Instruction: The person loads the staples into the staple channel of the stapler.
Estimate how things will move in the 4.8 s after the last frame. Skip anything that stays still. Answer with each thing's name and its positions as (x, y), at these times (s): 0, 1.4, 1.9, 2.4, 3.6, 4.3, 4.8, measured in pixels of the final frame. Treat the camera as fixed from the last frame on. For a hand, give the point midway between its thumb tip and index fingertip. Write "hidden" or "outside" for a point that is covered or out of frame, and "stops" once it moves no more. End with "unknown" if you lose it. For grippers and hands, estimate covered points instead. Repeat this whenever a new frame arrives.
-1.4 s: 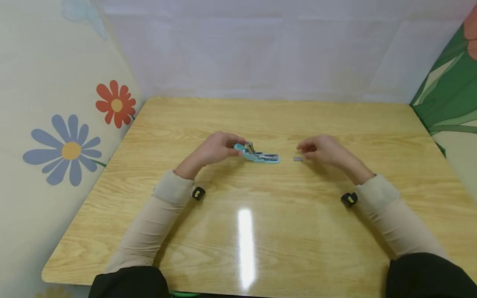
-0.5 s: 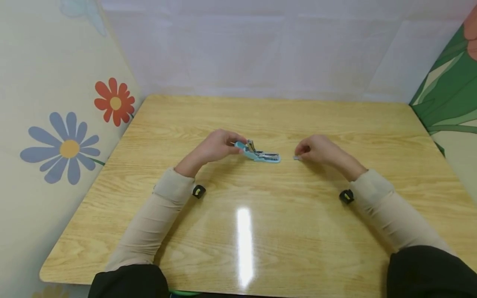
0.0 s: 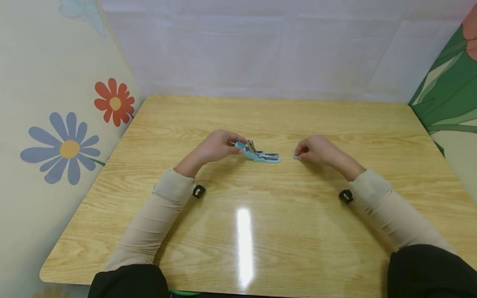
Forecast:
silver strip of staples: (297, 157) (303, 142) (303, 137) (299, 136) (281, 140) (274, 142) (272, 146)
right hand: (281, 157) (288, 141) (289, 138) (283, 137) (266, 141) (258, 142) (257, 146)

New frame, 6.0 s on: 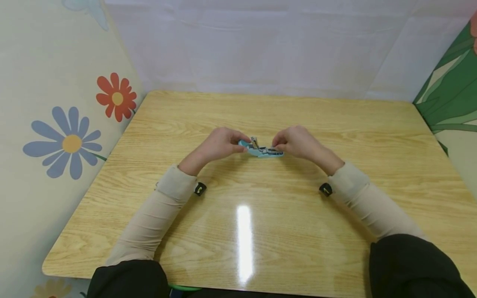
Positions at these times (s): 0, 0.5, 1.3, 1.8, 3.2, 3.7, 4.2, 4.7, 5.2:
left hand: (235, 146) (235, 146) (235, 146) (235, 146) (231, 143) (234, 141) (245, 137) (254, 140) (257, 144)

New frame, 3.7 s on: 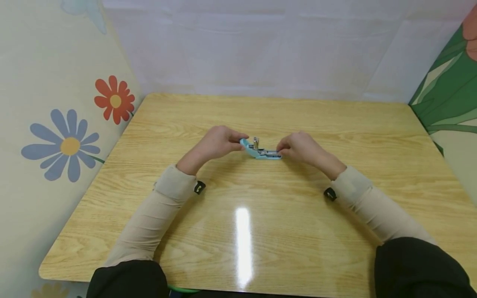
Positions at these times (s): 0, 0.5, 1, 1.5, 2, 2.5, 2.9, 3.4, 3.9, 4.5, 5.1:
light blue stapler: (262, 152) (264, 151) (267, 151) (268, 151) (270, 151) stops
left hand: (232, 143) (243, 139) (252, 141) (255, 145) (257, 148) (261, 150) (261, 151) (261, 152) (261, 152) (261, 149) (260, 148)

